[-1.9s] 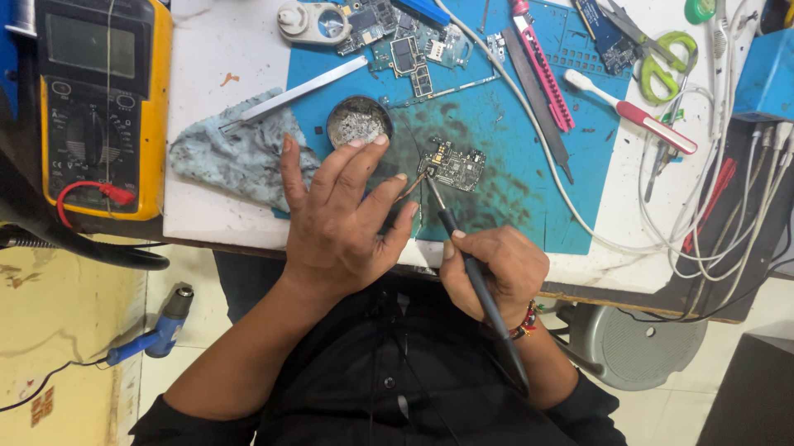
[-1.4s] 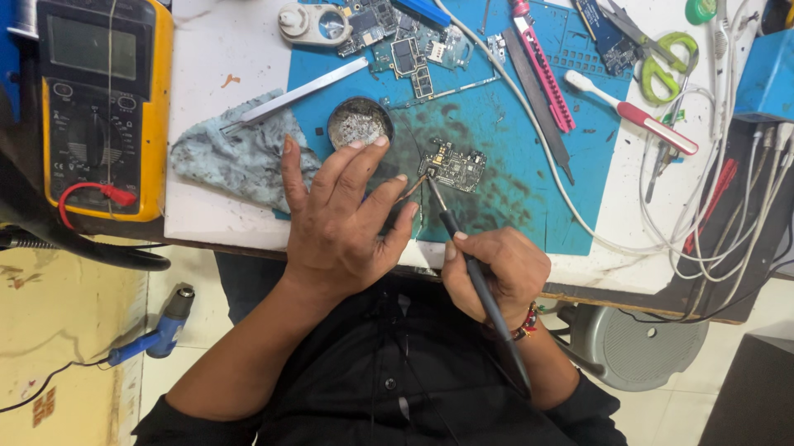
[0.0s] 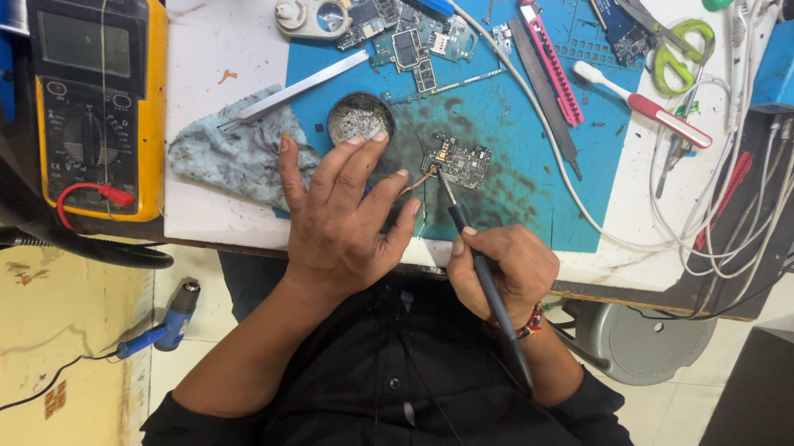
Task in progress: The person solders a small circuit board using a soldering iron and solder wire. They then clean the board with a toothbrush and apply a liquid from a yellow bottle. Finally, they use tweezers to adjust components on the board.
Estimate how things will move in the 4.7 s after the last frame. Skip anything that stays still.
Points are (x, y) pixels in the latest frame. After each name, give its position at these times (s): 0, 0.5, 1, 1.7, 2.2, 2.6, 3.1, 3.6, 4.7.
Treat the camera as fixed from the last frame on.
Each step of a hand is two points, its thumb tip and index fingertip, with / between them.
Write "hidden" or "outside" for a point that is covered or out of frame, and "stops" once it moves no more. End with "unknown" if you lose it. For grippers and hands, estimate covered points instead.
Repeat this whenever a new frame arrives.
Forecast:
copper solder wick on blue spool: (411, 187) (411, 187) (412, 187) (412, 189) (412, 189) (413, 189) (413, 187) (412, 188) (363, 210)
left hand: (413, 201)/(398, 178) (413, 201)/(398, 178) (413, 200)/(397, 177) (413, 201)/(398, 178) (413, 202)/(398, 178) (414, 202)/(399, 178) (414, 201)/(399, 178) (413, 202)/(399, 176) (288, 122)/(279, 101)

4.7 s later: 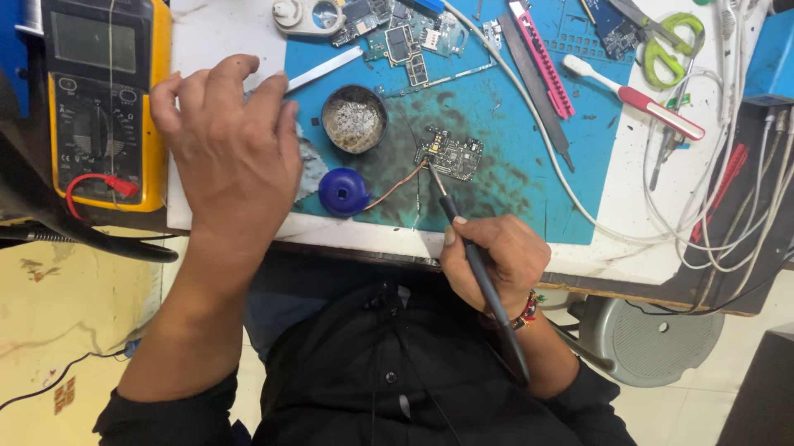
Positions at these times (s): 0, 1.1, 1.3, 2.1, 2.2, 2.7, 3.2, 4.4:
metal tweezers: (301, 79) (322, 199) (346, 186) (365, 175) stops
left hand: (284, 113)/(276, 93) (357, 176)/(345, 164) (380, 175)/(368, 168) (400, 168)/(386, 165) stops

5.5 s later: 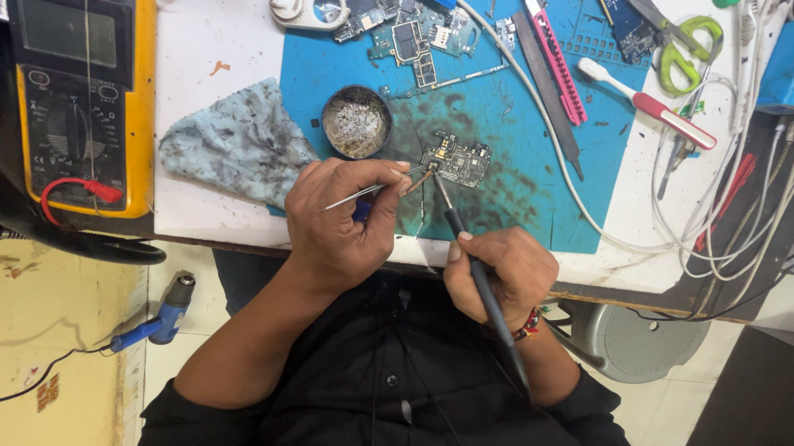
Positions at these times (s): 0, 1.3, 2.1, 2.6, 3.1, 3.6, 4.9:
metal tweezers: (370, 190) (375, 193) (376, 199) (373, 193) (374, 191) (374, 194) (343, 183)
copper solder wick on blue spool: (362, 209) (362, 209) (366, 214) (364, 214) (363, 212) (363, 213) (340, 207)
left hand: (405, 181)/(393, 178) (407, 182)/(392, 178) (406, 187)/(392, 184) (406, 183)/(392, 180) (403, 182)/(391, 178) (404, 184)/(391, 179) (388, 173)/(365, 161)

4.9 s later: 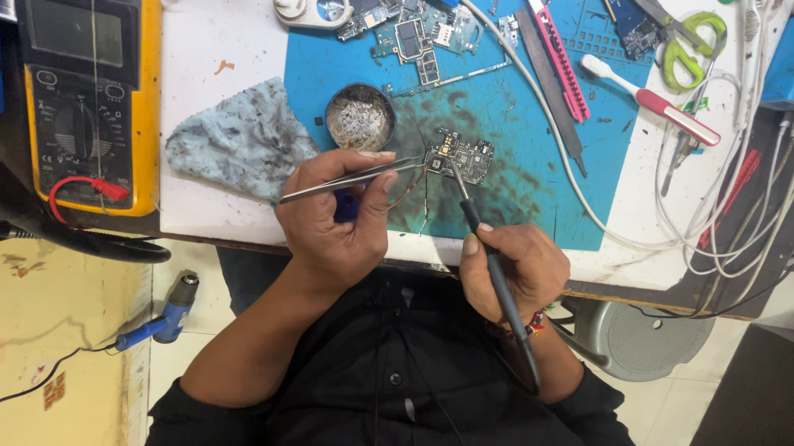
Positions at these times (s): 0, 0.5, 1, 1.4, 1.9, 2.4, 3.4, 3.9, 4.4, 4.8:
metal tweezers: (349, 181) (322, 178) (319, 167) (329, 159) (365, 151) (366, 147) (358, 150) stops
copper solder wick on blue spool: (346, 204) (341, 198) (366, 198) (338, 196) (414, 203) stops
left hand: (394, 171)/(370, 159) (364, 170)/(339, 162) (357, 160)/(334, 148) (370, 159)/(346, 144) (399, 152)/(379, 136) (401, 149)/(381, 134) (398, 150)/(374, 139) (397, 152)/(373, 141) (401, 151)/(378, 143) (400, 152)/(378, 146)
right hand: (473, 235)/(487, 232) (475, 237)/(486, 232) (474, 237)/(488, 231) (474, 238)/(486, 234) (471, 240)/(482, 236) (465, 234)/(475, 231) stops

